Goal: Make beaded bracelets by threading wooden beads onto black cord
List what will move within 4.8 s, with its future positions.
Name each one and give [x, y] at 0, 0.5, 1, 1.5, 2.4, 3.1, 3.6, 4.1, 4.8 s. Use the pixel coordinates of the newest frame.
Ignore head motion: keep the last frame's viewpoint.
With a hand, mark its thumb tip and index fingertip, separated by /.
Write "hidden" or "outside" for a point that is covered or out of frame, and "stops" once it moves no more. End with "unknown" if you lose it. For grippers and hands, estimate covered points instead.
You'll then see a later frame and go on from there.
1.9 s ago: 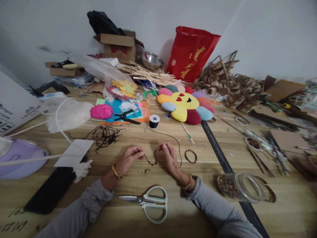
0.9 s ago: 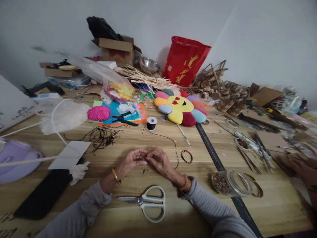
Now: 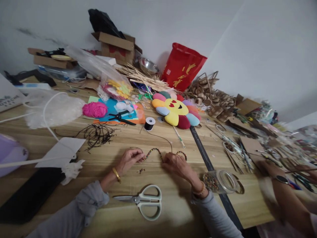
multicolored bead strand on black cord: [155, 149] [152, 153] [147, 152] [141, 148] [142, 149] [145, 153] [145, 151] [135, 156] [134, 162]
left hand: [146, 155]/[144, 158] [138, 147]/[136, 149] [136, 145]/[134, 147] [143, 158]/[147, 160] [145, 161]/[147, 163] [144, 157]/[148, 156] [145, 157]/[146, 160] [140, 148]/[138, 153] [145, 152]/[141, 156]
right hand: [165, 162]/[166, 163] [169, 150]/[168, 153] [162, 144]/[162, 149] [147, 154]/[146, 156] [149, 160]/[146, 162] [151, 159]/[148, 161] [150, 156]/[148, 158] [158, 145]/[158, 151] [149, 155]/[145, 153]

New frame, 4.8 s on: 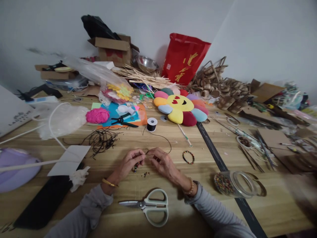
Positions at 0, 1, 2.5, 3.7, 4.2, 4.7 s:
multicolored bead strand on black cord: [136, 167] [137, 167] [142, 160] [144, 155] stops
left hand: [147, 156]/[143, 160] [145, 155]/[143, 159] [133, 145]/[134, 146] [125, 141]/[129, 141] stops
right hand: [151, 159]/[147, 157] [150, 156]/[147, 156] [156, 155]/[153, 158] [165, 157]/[164, 160] stops

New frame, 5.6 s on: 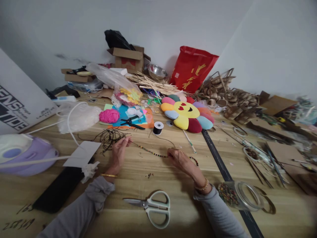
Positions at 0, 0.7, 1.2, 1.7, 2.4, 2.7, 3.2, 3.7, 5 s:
multicolored bead strand on black cord: [150, 152] [151, 157] [152, 165] [147, 164] [145, 165] [145, 164] [143, 169] [144, 168] [142, 170]
left hand: [128, 138]/[132, 137] [137, 143]/[139, 145] [154, 157]/[153, 162] [156, 156]/[152, 161] [155, 156]/[149, 161] [156, 158]/[149, 164] [154, 162]/[150, 167] stops
right hand: [171, 156]/[170, 158] [168, 159]/[167, 160] [155, 160]/[156, 161] [155, 157]/[156, 157] [155, 157]/[152, 156] [156, 159]/[151, 157] [153, 162]/[154, 163] [154, 158]/[155, 160] [154, 161]/[150, 157]

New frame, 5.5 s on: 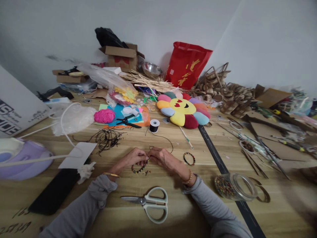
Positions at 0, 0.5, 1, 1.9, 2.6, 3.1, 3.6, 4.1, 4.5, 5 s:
multicolored bead strand on black cord: [139, 168] [142, 165] [144, 163] [143, 161] [142, 160] [142, 164] [139, 168] stops
left hand: [150, 159]/[145, 164] [145, 158]/[146, 159] [140, 169]/[140, 171] [141, 166]/[141, 169] [144, 157]/[146, 157] [143, 168]/[143, 167] [136, 159]/[138, 161] [139, 162]/[143, 162] [140, 163]/[144, 161] [140, 163]/[144, 164]
right hand: [150, 158]/[148, 162] [153, 156]/[151, 159] [154, 155]/[155, 160] [155, 155]/[154, 158] [153, 157]/[153, 159] [152, 161]/[151, 163] stops

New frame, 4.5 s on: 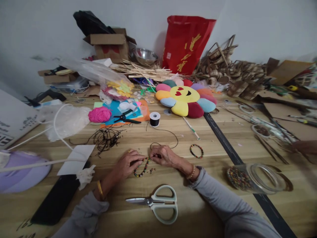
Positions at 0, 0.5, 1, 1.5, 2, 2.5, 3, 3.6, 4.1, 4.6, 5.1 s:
left hand: [142, 162]/[147, 159] [143, 162]/[147, 162] [144, 163]/[148, 163] [144, 163]/[147, 163] [144, 162]/[148, 163] [145, 162]/[148, 163] [144, 163]/[146, 165] [143, 164]/[144, 167] [143, 165]/[143, 168] [143, 165]/[143, 169] [142, 166]/[141, 171]

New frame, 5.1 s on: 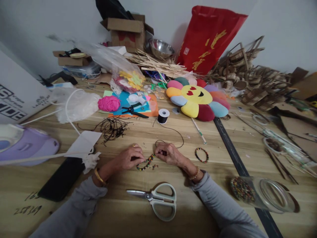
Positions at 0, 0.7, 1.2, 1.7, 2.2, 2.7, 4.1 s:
left hand: [146, 160]/[144, 165] [143, 163]/[144, 163] [142, 161]/[144, 164] [141, 159]/[143, 162] [140, 159]/[141, 161] [139, 161]/[138, 165] [139, 166]/[138, 169]

